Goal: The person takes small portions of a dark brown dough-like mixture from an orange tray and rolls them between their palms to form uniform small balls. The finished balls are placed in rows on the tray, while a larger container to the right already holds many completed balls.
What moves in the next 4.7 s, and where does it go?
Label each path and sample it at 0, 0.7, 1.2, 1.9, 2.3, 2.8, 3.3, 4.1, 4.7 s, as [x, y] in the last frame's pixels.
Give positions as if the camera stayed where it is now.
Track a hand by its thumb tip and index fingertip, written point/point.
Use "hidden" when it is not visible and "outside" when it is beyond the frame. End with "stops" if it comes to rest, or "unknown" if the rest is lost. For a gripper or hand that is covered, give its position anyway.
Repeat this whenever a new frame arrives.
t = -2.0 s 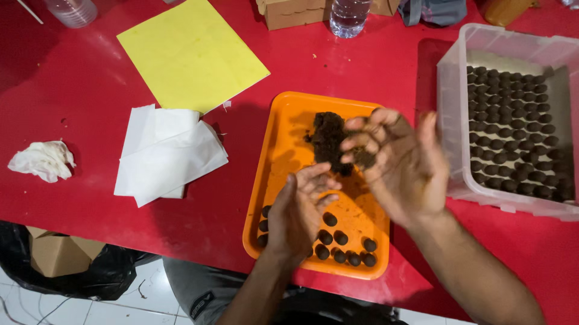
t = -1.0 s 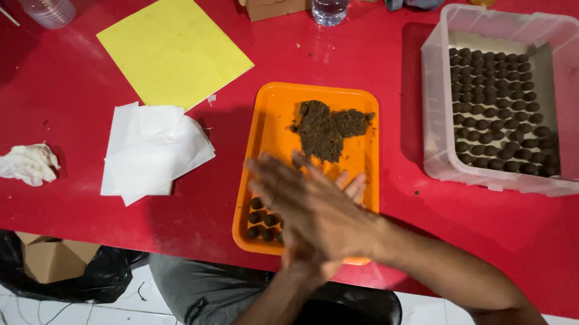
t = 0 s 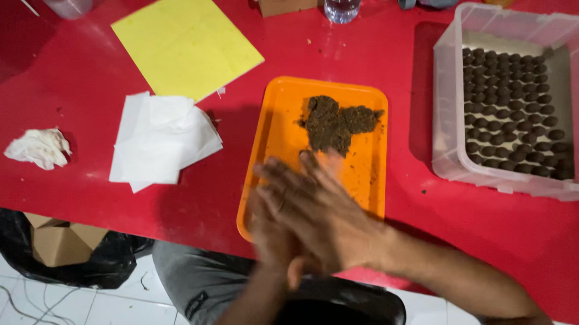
left hand: [251, 191]/[280, 164] [210, 186]/[275, 135] [253, 196]/[314, 159] [253, 187]/[316, 135] [261, 197]/[293, 155] [244, 174]/[320, 142] [291, 176]/[360, 151] [235, 175]/[308, 133] [210, 201]/[253, 127]
right hand: [279, 305]/[250, 192] [284, 302]/[264, 202] [314, 269]/[289, 181] [297, 320]/[258, 222] [300, 291]/[273, 187] [344, 274]/[325, 152] [308, 304]/[278, 208] [274, 243]/[273, 177] [291, 318]/[257, 233]

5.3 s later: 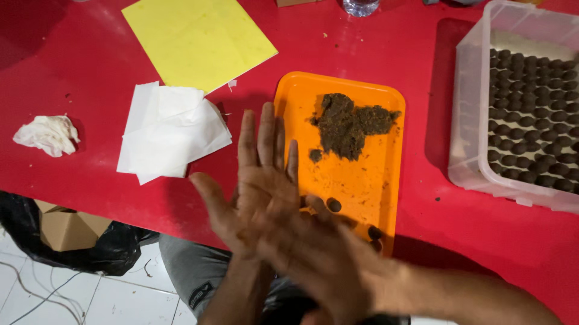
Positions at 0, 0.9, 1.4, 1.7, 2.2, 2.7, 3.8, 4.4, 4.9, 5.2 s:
left hand: [209, 192]/[277, 137] [215, 180]/[270, 138] [206, 177]/[270, 123] [203, 177]/[268, 122] [221, 182]/[279, 149] [192, 189]/[261, 128] [205, 172]/[272, 122] [206, 179]/[270, 132] [239, 167]/[324, 126] [224, 181]/[284, 139]
right hand: [286, 323]/[258, 223] [291, 315]/[274, 214] [278, 320]/[245, 245] [290, 320]/[263, 213] [303, 310]/[276, 213] [291, 313]/[270, 214] [284, 320]/[258, 229] [290, 313]/[273, 215] [293, 312]/[266, 232] [281, 311]/[256, 241]

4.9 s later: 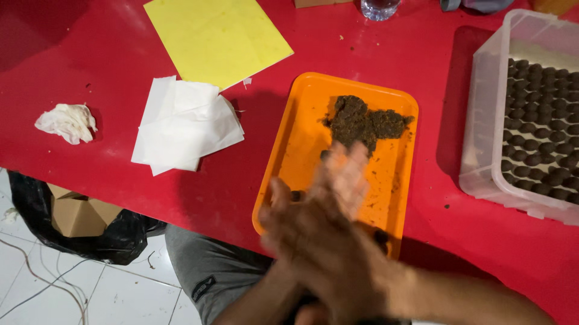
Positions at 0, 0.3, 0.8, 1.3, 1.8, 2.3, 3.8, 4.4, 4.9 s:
left hand: [250, 163]/[337, 127] [234, 177]/[296, 138] [236, 173]/[315, 131] [229, 167]/[314, 123] [280, 187]/[340, 159] [277, 253]/[288, 148] [268, 179]/[329, 143] [283, 189]/[346, 171] [267, 198]/[323, 143]
right hand: [296, 310]/[274, 229] [284, 308]/[263, 237] [289, 310]/[283, 207] [291, 324]/[269, 224] [355, 264]/[341, 147] [309, 305]/[290, 201] [302, 237]/[330, 146] [393, 257]/[374, 140] [298, 232]/[331, 158]

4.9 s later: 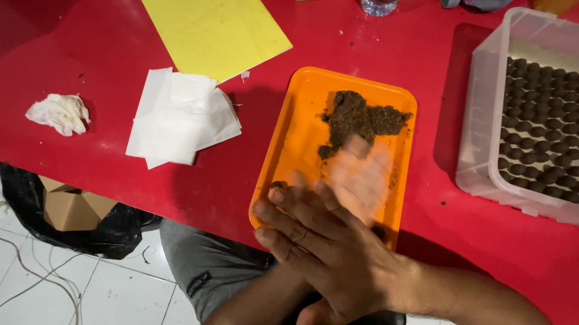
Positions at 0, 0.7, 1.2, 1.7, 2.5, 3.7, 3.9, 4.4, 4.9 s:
small dark brown dough ball: hidden hidden hidden hidden hidden [334, 234] [343, 223] hidden hidden
left hand: [265, 193]/[321, 138] [273, 232]/[279, 119] [256, 177]/[309, 130] [276, 179]/[334, 146] [298, 182]/[330, 149] [292, 189]/[356, 176] [288, 187]/[357, 168] [287, 214]/[313, 152] [271, 188]/[324, 151]
right hand: [295, 226]/[329, 152] outside/[277, 210] [311, 312]/[277, 206] [298, 316]/[267, 218] [328, 308]/[299, 203] [346, 265]/[332, 163] [307, 160]/[353, 115] [296, 220]/[327, 142] [311, 314]/[276, 228]

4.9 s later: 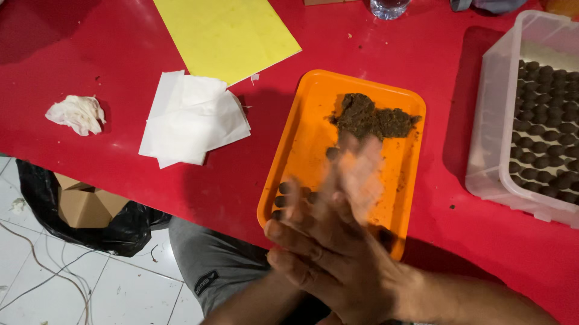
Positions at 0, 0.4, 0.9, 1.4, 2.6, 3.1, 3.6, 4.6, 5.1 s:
small dark brown dough ball: hidden hidden hidden hidden [349, 229] [328, 195] [396, 213] [370, 230] [374, 224]
left hand: [279, 189]/[332, 153] [261, 219]/[284, 172] [278, 189]/[318, 148] [276, 179]/[297, 144] [307, 186]/[371, 172] [305, 168]/[322, 122] [353, 194]/[331, 135] [328, 203]/[326, 170] [305, 187]/[304, 164]
right hand: [317, 314]/[284, 228] [306, 311]/[278, 221] [314, 303]/[305, 197] [308, 266]/[298, 203] [395, 281]/[386, 169] [440, 148]/[365, 133] [447, 193]/[375, 184] [402, 223]/[393, 190] [371, 231]/[371, 194]

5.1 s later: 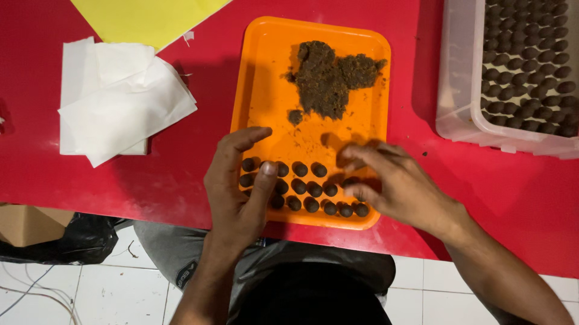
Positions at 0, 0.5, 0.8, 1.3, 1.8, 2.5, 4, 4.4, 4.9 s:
small dark brown dough ball: [349, 184] [351, 160] [310, 192] [265, 189] [265, 185] [306, 181] hidden hidden hidden
left hand: [270, 161]/[265, 134] [305, 173]/[305, 144] [287, 152]/[323, 145] [247, 151]/[274, 141] [247, 147]/[276, 138] [292, 143]/[318, 128] [314, 216]/[303, 125] [258, 145]/[327, 108] [276, 164]/[341, 123]
right hand: [348, 191]/[343, 153] [352, 163]/[346, 133] [337, 161]/[335, 131] [363, 114]/[351, 99] [362, 137]/[350, 110] [338, 168]/[336, 137] [309, 233]/[300, 153] [312, 258]/[293, 152] [326, 301]/[284, 184]

